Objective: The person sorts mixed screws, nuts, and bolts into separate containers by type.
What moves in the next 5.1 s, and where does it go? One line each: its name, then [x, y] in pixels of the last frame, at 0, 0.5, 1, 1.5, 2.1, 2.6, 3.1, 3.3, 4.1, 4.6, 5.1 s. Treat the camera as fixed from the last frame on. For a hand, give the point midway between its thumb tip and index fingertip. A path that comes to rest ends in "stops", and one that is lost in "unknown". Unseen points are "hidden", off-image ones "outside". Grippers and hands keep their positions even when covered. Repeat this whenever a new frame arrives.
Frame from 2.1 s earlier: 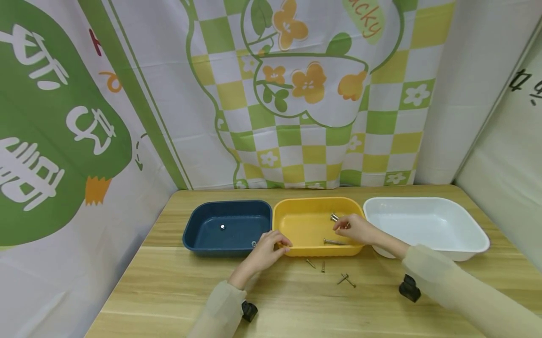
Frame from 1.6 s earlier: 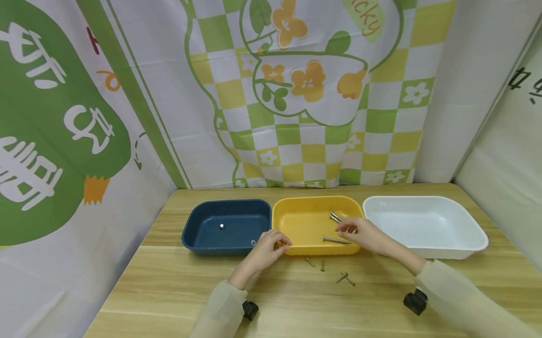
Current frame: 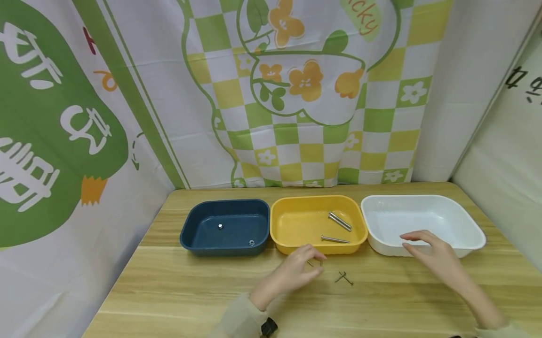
left hand: [327, 263] [339, 268] [344, 271] [345, 271] [346, 273] [346, 274] [346, 273] [347, 272] [358, 263] [365, 254] [374, 246]
right hand: [403, 239] [419, 241] [425, 242] stops

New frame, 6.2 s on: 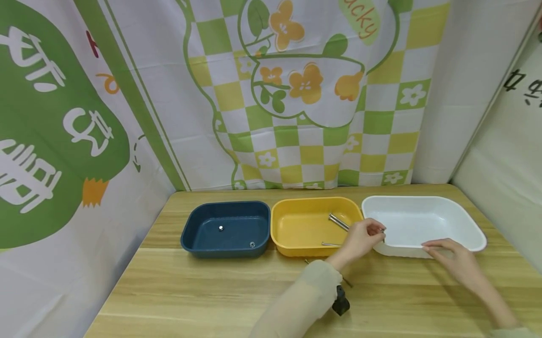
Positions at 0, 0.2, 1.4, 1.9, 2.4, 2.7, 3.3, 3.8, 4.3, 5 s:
short dark screw: [383, 233] [383, 232] [399, 233] stops
left hand: [387, 231] [387, 230] [389, 239] [386, 250] [378, 263] [373, 268] [361, 278] [355, 279] [353, 281] [351, 280]

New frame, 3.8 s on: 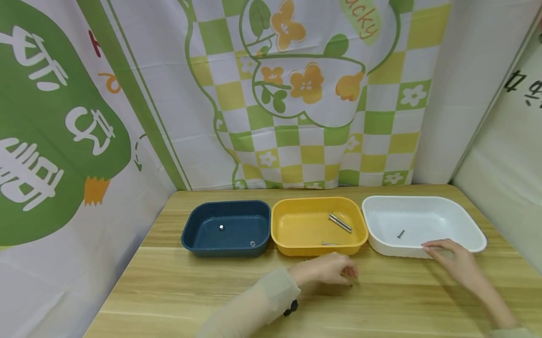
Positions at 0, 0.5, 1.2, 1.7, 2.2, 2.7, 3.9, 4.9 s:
long dark screw: [350, 284] [348, 282] [349, 283] [350, 283] [350, 283] [351, 283] [366, 277] [379, 256]
left hand: [355, 279] [353, 280] [351, 279] [351, 281] [351, 282] [353, 282] [367, 271] [380, 253]

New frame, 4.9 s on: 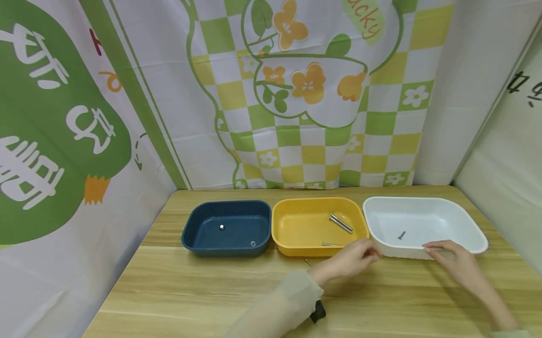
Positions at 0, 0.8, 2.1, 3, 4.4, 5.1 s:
long dark screw: [380, 257] [390, 245] [395, 235] [397, 228] stops
left hand: [381, 254] [387, 245] [396, 236] [396, 239] [362, 260] [333, 267]

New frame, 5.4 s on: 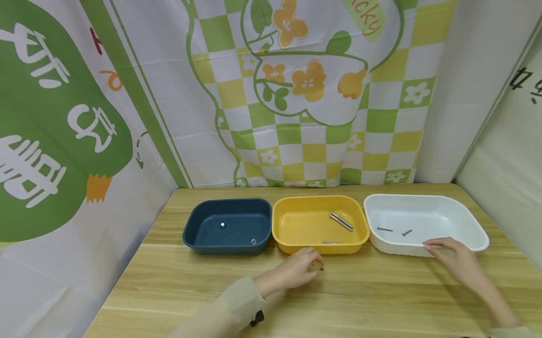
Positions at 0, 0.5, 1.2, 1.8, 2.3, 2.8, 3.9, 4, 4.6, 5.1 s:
small thin screw: hidden hidden [309, 267] [309, 268] [315, 269] [322, 268] hidden hidden [372, 248] [382, 241]
left hand: [324, 266] [318, 266] [315, 268] [314, 268] [317, 268] [327, 268] [359, 256] [361, 255] [372, 248] [383, 241]

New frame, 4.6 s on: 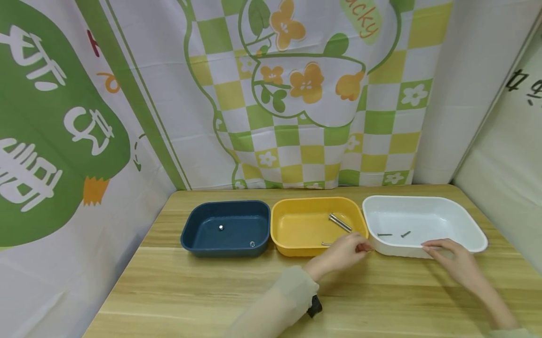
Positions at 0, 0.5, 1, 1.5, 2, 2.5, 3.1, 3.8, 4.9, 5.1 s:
small thin screw: [371, 251] [380, 244] [387, 239] [391, 238] [371, 229] stops
left hand: [371, 250] [382, 243] [391, 238] [393, 235] [390, 239] [377, 244] [360, 251] [341, 261] [326, 268] [326, 269]

